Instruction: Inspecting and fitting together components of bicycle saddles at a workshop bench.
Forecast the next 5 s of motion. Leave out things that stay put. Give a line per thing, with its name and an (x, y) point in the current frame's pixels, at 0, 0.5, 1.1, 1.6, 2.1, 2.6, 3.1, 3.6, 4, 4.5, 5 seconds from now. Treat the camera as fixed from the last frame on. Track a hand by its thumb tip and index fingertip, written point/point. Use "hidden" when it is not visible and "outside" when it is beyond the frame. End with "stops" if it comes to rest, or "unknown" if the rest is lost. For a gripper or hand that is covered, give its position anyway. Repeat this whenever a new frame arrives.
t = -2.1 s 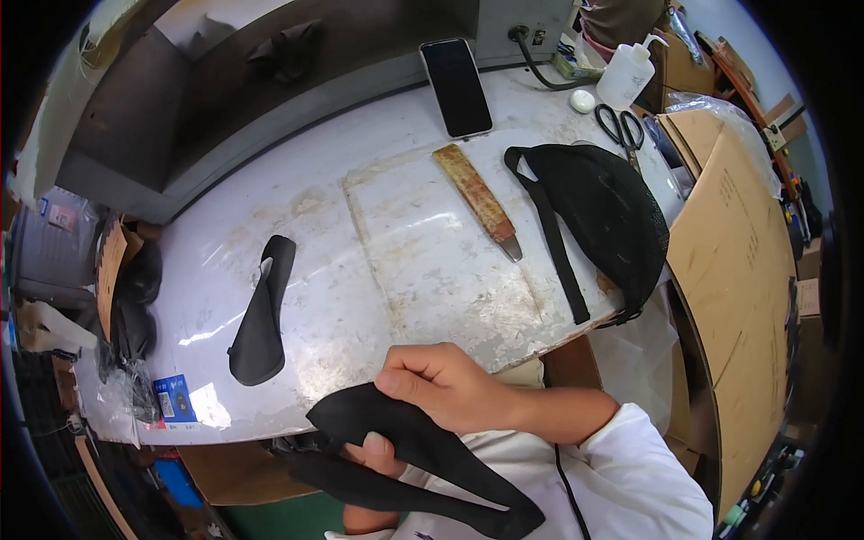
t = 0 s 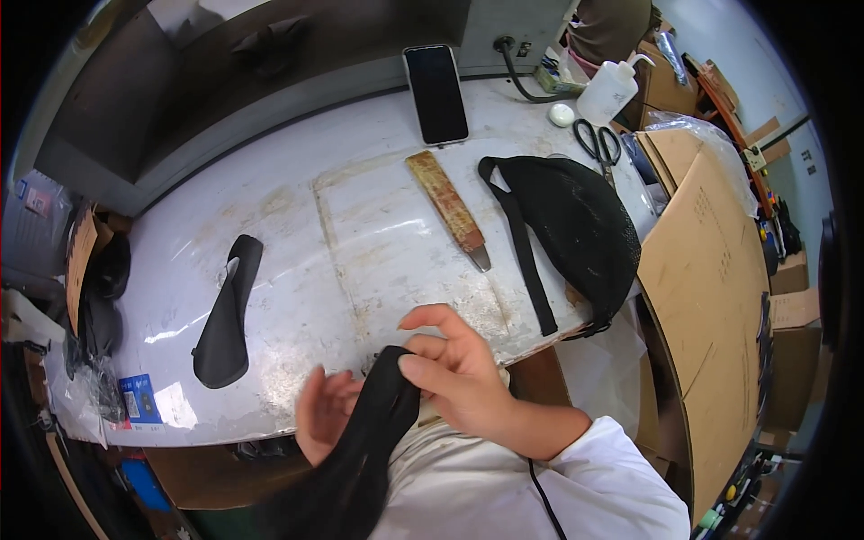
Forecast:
black covered split saddle: (354, 459) (406, 456) (410, 458) (425, 435) (161, 80) (156, 119) stops
black covered split saddle: (270, 45) (270, 45) (270, 45) (270, 45) (270, 45) (270, 45) (272, 365) (375, 454) (389, 454) (404, 470) (405, 464)
left hand: (330, 403)/(344, 379) (340, 393)/(360, 407) (362, 399)/(370, 397) (357, 382)/(363, 376) (178, 95)/(173, 78) (293, 89)/(276, 71) (184, 424)/(142, 397) (389, 438)/(374, 420) (377, 444)/(370, 435) (349, 432)/(345, 416) (343, 413)/(346, 397)
right hand: (403, 370)/(401, 328) (379, 392)/(387, 362) (379, 402)/(408, 408) (458, 340)/(438, 368) (494, 337)/(484, 338) (489, 346)/(481, 347) (500, 319)/(485, 331) (364, 436)/(391, 417) (355, 417)/(379, 429) (350, 404)/(365, 420) (368, 413)/(382, 430)

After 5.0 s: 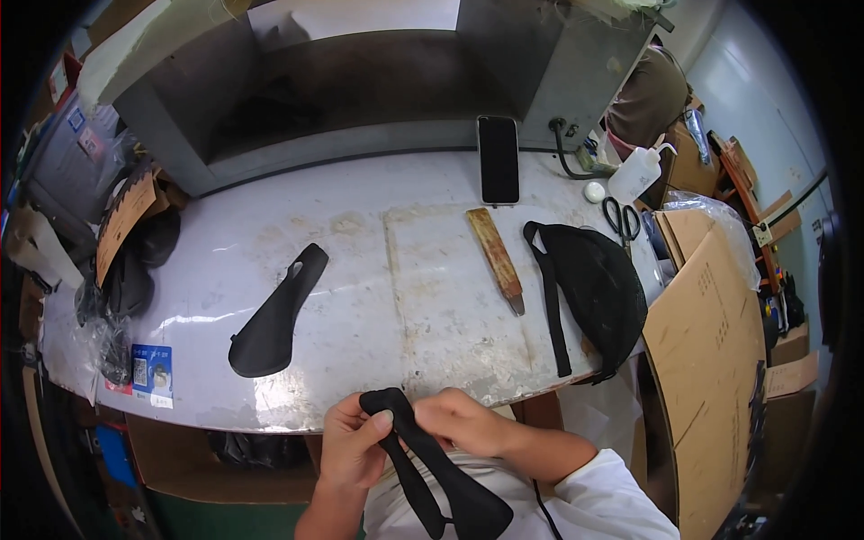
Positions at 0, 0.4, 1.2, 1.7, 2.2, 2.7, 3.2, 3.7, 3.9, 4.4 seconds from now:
black covered split saddle: (432, 470) (424, 467) (406, 453) (435, 453) (431, 431) (425, 451) (418, 448) (389, 411) (379, 413) (403, 391)
left hand: (387, 416)/(390, 402) (389, 418)/(387, 404) (350, 403)/(353, 397) (390, 415)/(390, 400) (400, 413)/(404, 431) (419, 414)/(416, 438) (421, 434)/(419, 443) (394, 407)/(379, 403) (358, 397)/(360, 399) (423, 451)/(434, 438)
right hand: (409, 419)/(415, 438) (421, 454)/(427, 462) (452, 488)/(468, 484) (442, 434)/(441, 448) (435, 437)/(429, 425) (442, 410)/(428, 401) (442, 408)/(433, 387) (427, 425)/(397, 389) (425, 425)/(389, 396) (432, 409)/(404, 379)

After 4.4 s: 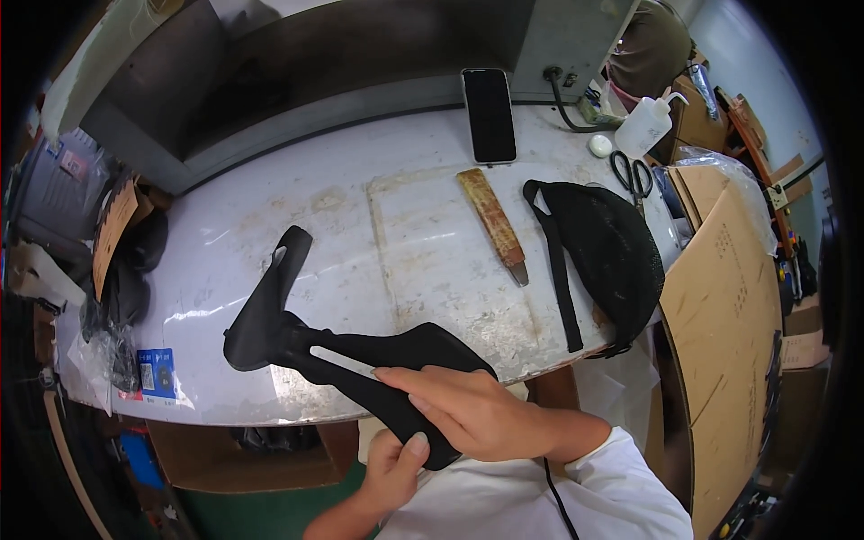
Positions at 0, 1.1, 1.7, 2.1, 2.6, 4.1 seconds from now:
black covered split saddle: (391, 378) (341, 447) (347, 459) (380, 462) (360, 444) (457, 382)
left hand: (418, 441)/(432, 424) (336, 448)/(352, 409) (377, 468)/(378, 434) (389, 444)/(399, 412) (363, 418)/(371, 403) (399, 412)/(387, 414)
right hand: (420, 400)/(386, 369) (406, 411)/(417, 406) (402, 399)/(414, 416) (403, 396)/(418, 415) (408, 392)/(420, 419) (423, 438)/(415, 380)

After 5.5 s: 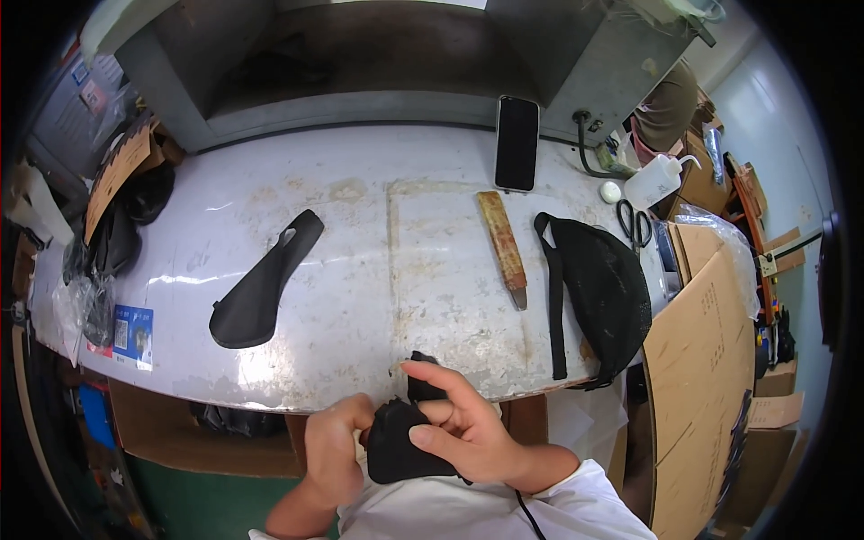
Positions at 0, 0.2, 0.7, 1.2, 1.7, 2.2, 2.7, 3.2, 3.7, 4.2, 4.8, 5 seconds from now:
black covered split saddle: (402, 439) (400, 437) (408, 424) (422, 408) (431, 402) (458, 384) (272, 325) (248, 379) (213, 443) hidden hidden hidden
left hand: (354, 419)/(367, 439) (366, 413)/(380, 429) (372, 391)/(378, 415) (369, 390)/(391, 397) (440, 426)/(423, 376) (392, 403)/(424, 433) (296, 401)/(335, 403) (309, 451)/(317, 416) (366, 462)/(374, 457) (380, 435)/(380, 428) (415, 374)/(404, 362) (396, 371)/(398, 370)
right hand: (416, 435)/(402, 370) (418, 438)/(416, 366) (418, 417)/(415, 334) (435, 390)/(446, 316) (443, 369)/(444, 312) (573, 321)/(491, 315) (387, 440)/(375, 398) (385, 444)/(359, 413) (330, 486)/(310, 467) (677, 346)/(672, 346) (730, 428)/(731, 428) (737, 430)/(734, 433)

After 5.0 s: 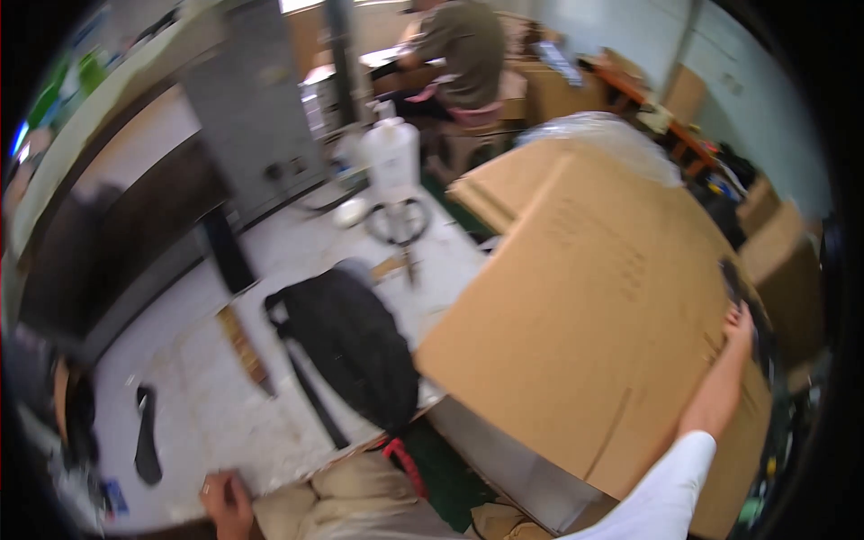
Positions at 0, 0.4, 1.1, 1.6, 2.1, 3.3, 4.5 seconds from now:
black saddle cover: (146, 439) (146, 439) (146, 439) (145, 429) (115, 479) (255, 508) (224, 478)
dark split saddle shell: (733, 283) (718, 203) (221, 471) stops
left hand: (230, 480)/(232, 479) (241, 483)/(240, 479) (161, 489)/(156, 483) (132, 413)/(128, 417) (103, 475)/(110, 471) outside/(206, 502) (198, 504)/(160, 469)
right hand: (740, 299)/(738, 305) (710, 246)/(707, 242) (249, 451)/(263, 436) (175, 436)/(169, 420) (99, 482)/(75, 447) outside/(269, 537) (265, 452)/(277, 453)

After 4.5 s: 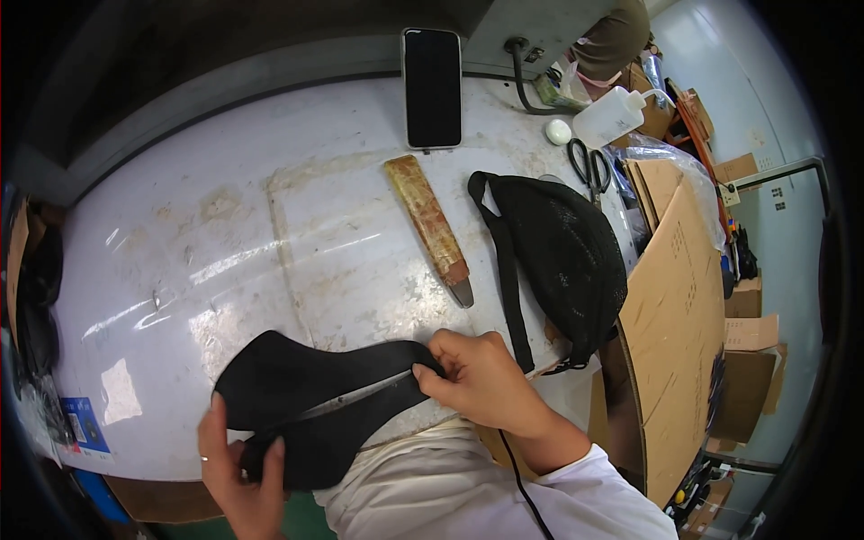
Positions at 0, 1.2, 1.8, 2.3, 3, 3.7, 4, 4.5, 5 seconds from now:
black saddle cover: (317, 402) (311, 492) outside (438, 512) (509, 498) (489, 444) (508, 433) (510, 437) (491, 434)
dark split saddle shell: (344, 402) (376, 486) (479, 502) (505, 394) (541, 449) (489, 416) (493, 428) (497, 428) (489, 405)
left hand: (273, 450)/(208, 398) outside (327, 519)/(326, 504) (358, 503)/(360, 491) (386, 520)/(385, 507) (390, 520)/(396, 478) (374, 518)/(384, 482) (373, 519)/(383, 486) (392, 522)/(388, 487)
right hand: (423, 369)/(448, 372) (440, 502)/(432, 484) (517, 491)/(508, 443) (434, 471)/(415, 463) (446, 505)/(434, 508) (423, 502)/(419, 488) (441, 482)/(444, 464) (437, 482)/(414, 472) (437, 498)/(432, 458)

